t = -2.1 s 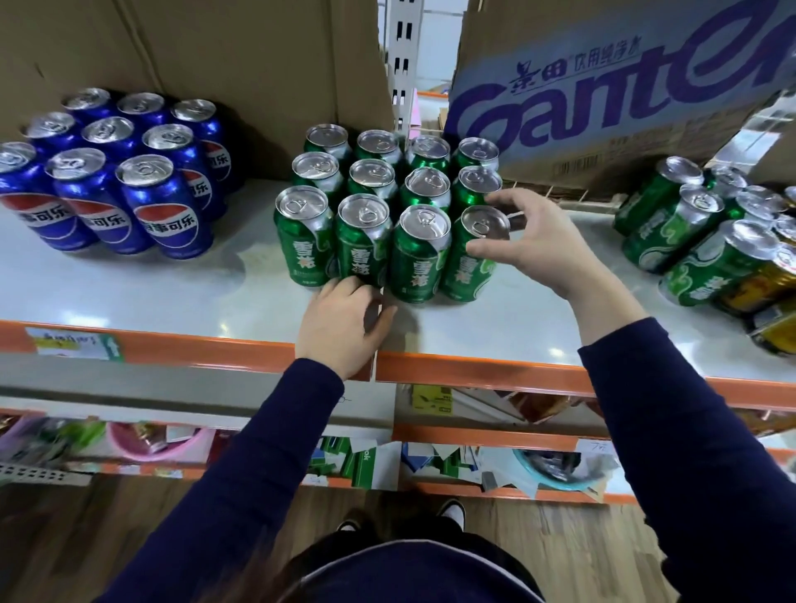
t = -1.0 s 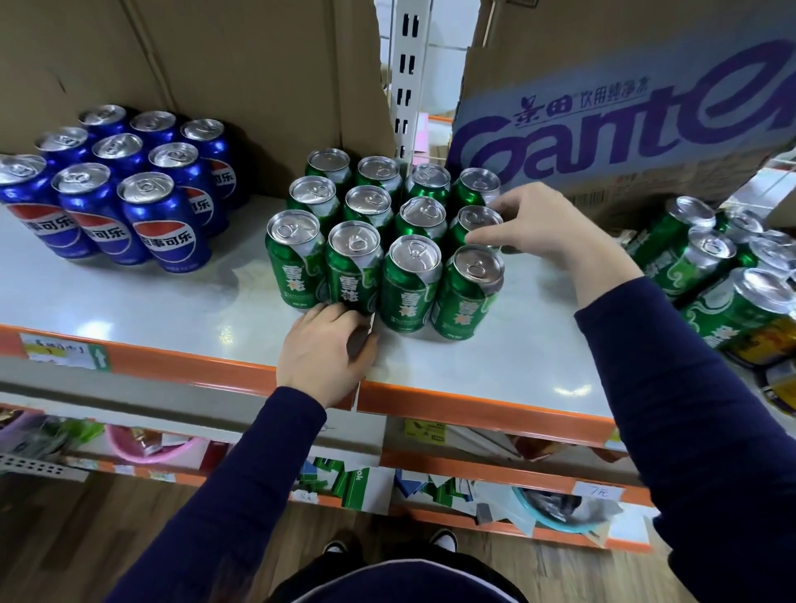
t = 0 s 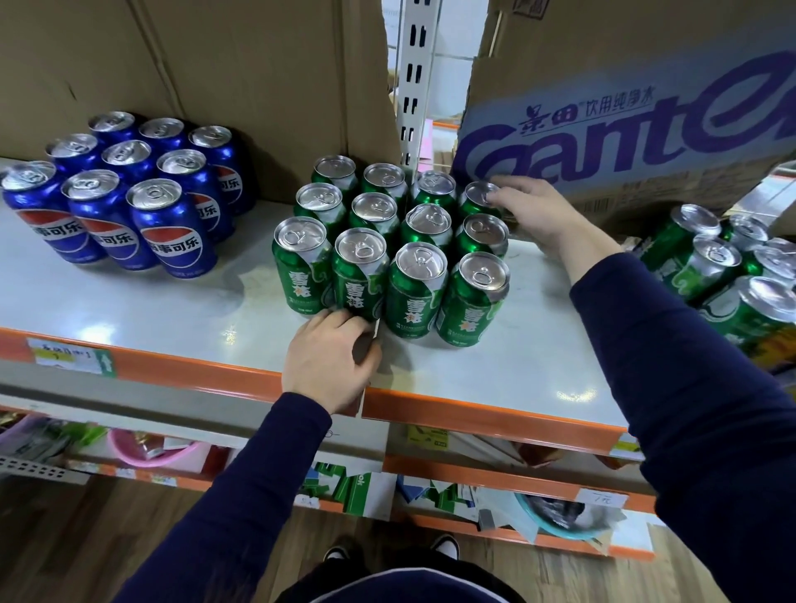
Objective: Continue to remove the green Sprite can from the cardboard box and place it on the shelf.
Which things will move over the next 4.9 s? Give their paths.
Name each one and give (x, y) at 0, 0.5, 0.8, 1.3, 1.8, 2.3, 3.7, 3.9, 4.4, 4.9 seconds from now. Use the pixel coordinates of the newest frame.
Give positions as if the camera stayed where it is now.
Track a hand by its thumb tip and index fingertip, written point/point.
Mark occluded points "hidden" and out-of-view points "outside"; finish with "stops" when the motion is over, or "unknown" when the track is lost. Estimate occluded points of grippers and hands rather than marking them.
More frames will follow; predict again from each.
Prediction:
green soda can: (473, 300) (473, 300) (470, 298) (489, 300) stops
green soda can: (696, 270) (696, 270) (696, 270) (696, 270) (689, 277) (569, 259) (514, 237) (529, 249) (530, 217) (530, 217)
green soda can: (749, 312) (749, 312) (749, 312) (761, 325) (785, 319) (685, 298) (652, 302) (656, 283) (582, 277) (542, 268)
left hand: (377, 343)/(367, 345) (373, 346)/(365, 345) (388, 350)/(388, 350) (629, 319)/(632, 308) (717, 279)/(700, 233) (603, 254)/(557, 218) (543, 227)/(539, 188) (581, 249)/(582, 220) (536, 374)/(530, 362) (527, 370)/(522, 362)
right hand: (483, 196)/(477, 183) (457, 320)/(496, 276) (454, 328)/(491, 280) (740, 299)/(750, 282) (740, 324)/(760, 272) (673, 309)/(677, 265) (625, 296)/(642, 256) (637, 282)/(660, 234) (571, 282)/(565, 236) (539, 260)/(530, 216)

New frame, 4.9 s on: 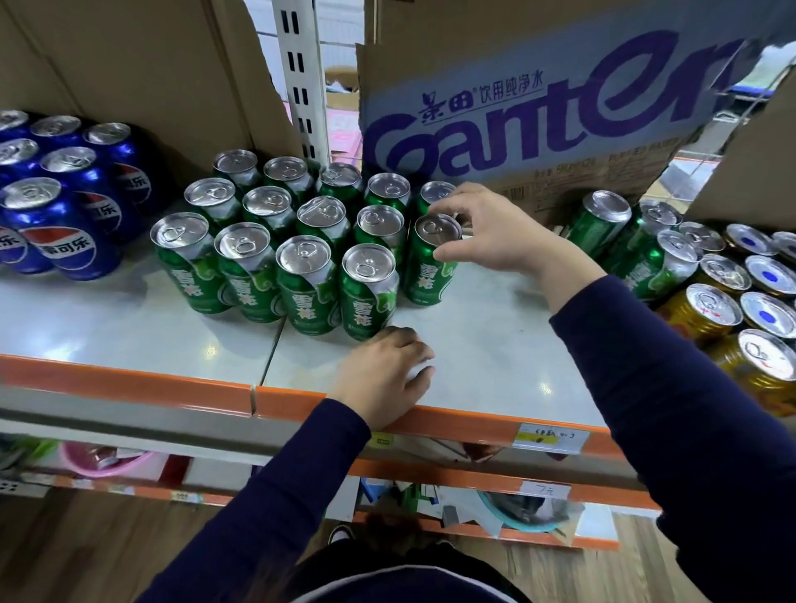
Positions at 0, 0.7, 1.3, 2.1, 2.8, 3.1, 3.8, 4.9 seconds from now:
green soda can: (432, 259) (453, 244) stops
green soda can: (596, 223) (596, 223) (593, 234) (546, 304) (430, 313) (432, 307) (434, 310) (441, 291)
green soda can: (660, 264) (646, 279) (655, 278) (629, 292) (546, 319) (542, 322) (543, 320) (491, 239)
left hand: (428, 364)/(427, 356) (556, 306)/(558, 288) (600, 253)/(591, 195) (546, 310)/(546, 268) (440, 336)/(457, 267) (446, 330)/(456, 260) (455, 307)/(457, 255) (477, 373)/(470, 367)
right hand: (435, 251)/(430, 206) (642, 269)/(657, 230) (652, 264)/(656, 228) (632, 278)/(628, 244) (548, 307)/(541, 274) (547, 311)/(538, 275) (533, 307)/(540, 262) (487, 220)/(490, 211)

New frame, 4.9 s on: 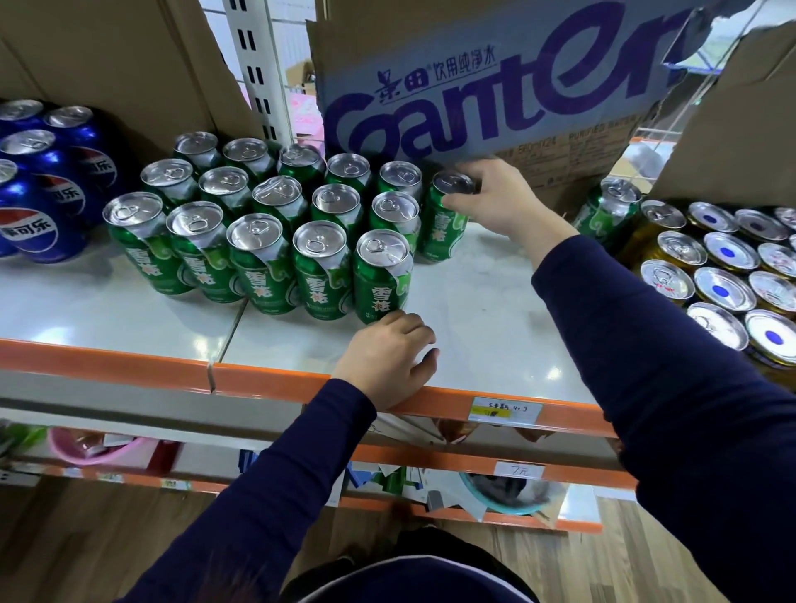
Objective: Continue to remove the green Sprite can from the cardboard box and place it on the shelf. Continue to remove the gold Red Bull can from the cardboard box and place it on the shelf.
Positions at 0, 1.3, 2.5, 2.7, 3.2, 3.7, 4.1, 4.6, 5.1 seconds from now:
green soda can: (445, 216) (460, 198) stops
green soda can: (606, 211) (606, 211) (503, 269) (464, 274) (442, 265) (442, 253) stops
gold Red Bull can: (662, 283) (658, 300) (588, 279) (561, 289) (552, 292) (550, 292) (551, 292) (558, 268) (555, 226)
left hand: (432, 349)/(427, 344) (582, 228)/(593, 216) (542, 254)/(481, 229) (514, 257)/(459, 227) (484, 251)/(431, 230) (494, 232)/(442, 212) (479, 234)/(442, 208) (526, 335)/(518, 316) (516, 337)/(505, 326)
right hand: (445, 199)/(450, 190) (648, 299)/(657, 259) (592, 284)/(561, 239) (567, 294)/(541, 252) (542, 289)/(536, 243) (539, 289)/(535, 243) (540, 290)/(536, 243) (549, 260)/(556, 230) (552, 224)/(551, 195)

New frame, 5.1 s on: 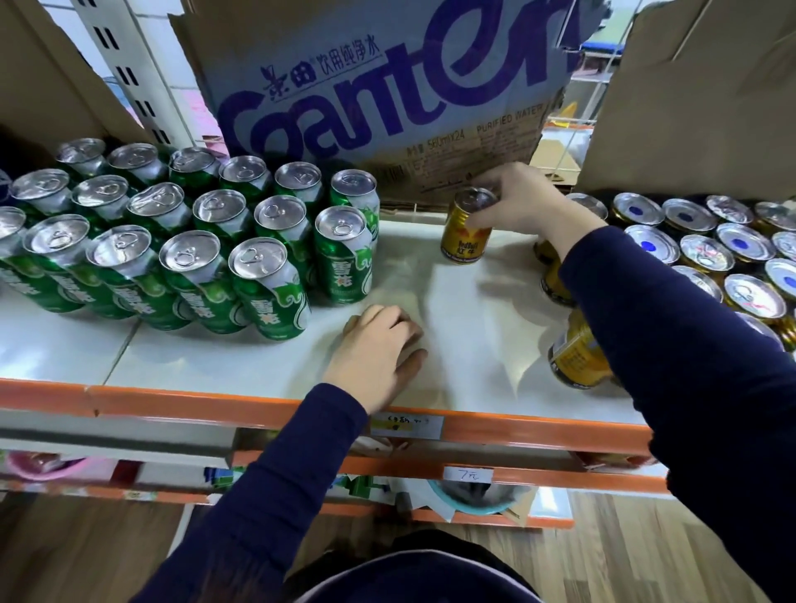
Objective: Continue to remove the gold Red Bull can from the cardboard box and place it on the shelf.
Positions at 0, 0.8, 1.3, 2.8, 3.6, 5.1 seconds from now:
gold Red Bull can: (468, 225) (451, 215) (461, 204) stops
gold Red Bull can: (581, 353) (581, 353) (581, 353) (506, 314) (472, 332) (463, 329)
gold Red Bull can: (680, 349) (680, 349) (680, 349) (558, 294) (466, 251) (472, 243)
left hand: (423, 345)/(416, 332) (417, 343)/(415, 331) (451, 342)/(451, 323) (475, 321)/(462, 267) (471, 349)/(459, 287) (471, 349)/(456, 291)
right hand: (465, 223)/(468, 191) (452, 213)/(457, 179) (592, 248)/(595, 230) (541, 305)/(538, 248) (469, 255)/(453, 220) (461, 246)/(461, 187)

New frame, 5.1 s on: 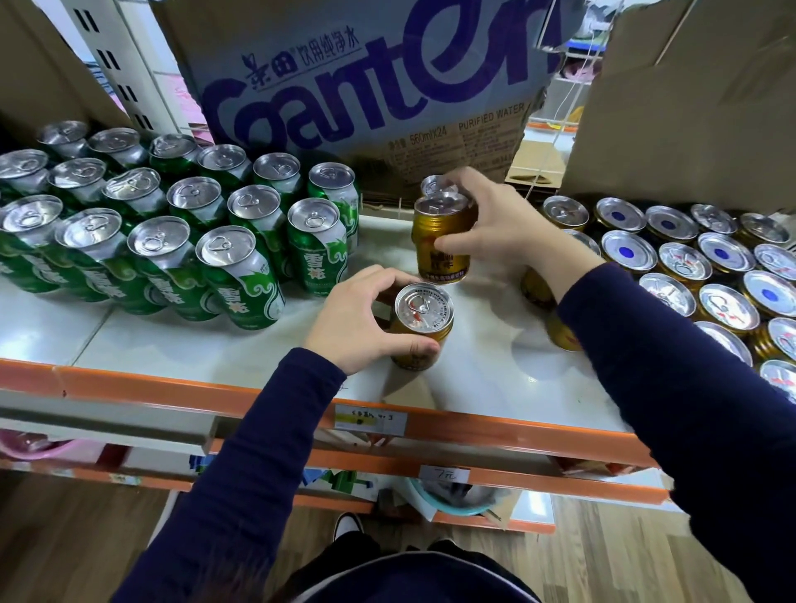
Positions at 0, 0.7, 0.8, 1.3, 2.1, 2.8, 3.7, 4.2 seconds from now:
gold Red Bull can: (438, 188) (438, 188) (438, 188) (434, 206) (441, 205) stops
gold Red Bull can: (420, 326) (420, 325) (421, 325) (421, 324) (420, 325) (434, 297) (443, 289) (443, 289)
gold Red Bull can: (563, 332) (563, 332) (563, 332) (563, 332) (563, 332) (563, 332) (611, 305) (538, 353)
gold Red Bull can: (665, 298) (665, 298) (665, 298) (665, 298) (665, 298) (665, 298) (652, 313) (603, 324)
left hand: (436, 347)/(425, 288) (437, 348)/(425, 287) (436, 347)/(426, 287) (434, 346)/(425, 288) (438, 345)/(422, 285) (446, 306)/(430, 250) (608, 337)/(573, 281) (546, 364)/(509, 301)
right hand: (435, 244)/(439, 185) (426, 219)/(444, 202) (433, 181)/(453, 171) (424, 195)/(434, 181) (422, 247)/(448, 203) (490, 368)/(488, 355) (640, 324)/(652, 267) (605, 337)/(597, 292)

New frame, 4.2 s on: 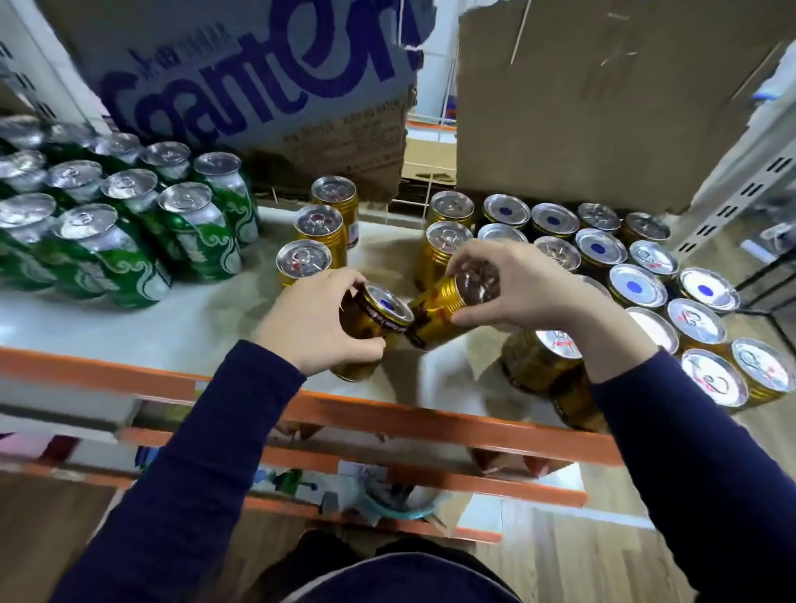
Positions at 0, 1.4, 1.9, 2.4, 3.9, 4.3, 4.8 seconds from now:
gold Red Bull can: (369, 331) (291, 348) (313, 347) (363, 238) (360, 224) stops
gold Red Bull can: (448, 307) (368, 221) (365, 219) hidden (366, 189) stops
gold Red Bull can: (443, 250) (443, 250) (443, 250) (443, 250) (440, 262) (402, 302) (399, 303)
gold Red Bull can: (449, 211) (449, 211) (449, 211) (449, 211) (449, 211) (441, 226) (423, 226)
left hand: (388, 344)/(371, 285) (322, 381)/(323, 306) (338, 378)/(346, 311) (383, 243)/(389, 199) (456, 273)/(429, 240) (412, 307)/(404, 263) (403, 312)/(404, 259)
right hand: (452, 320)/(449, 277) (376, 233)/(383, 188) (376, 224)/(375, 181) (434, 296)/(429, 277) (466, 204)/(470, 186) (429, 223)/(448, 197) (420, 230)/(432, 201)

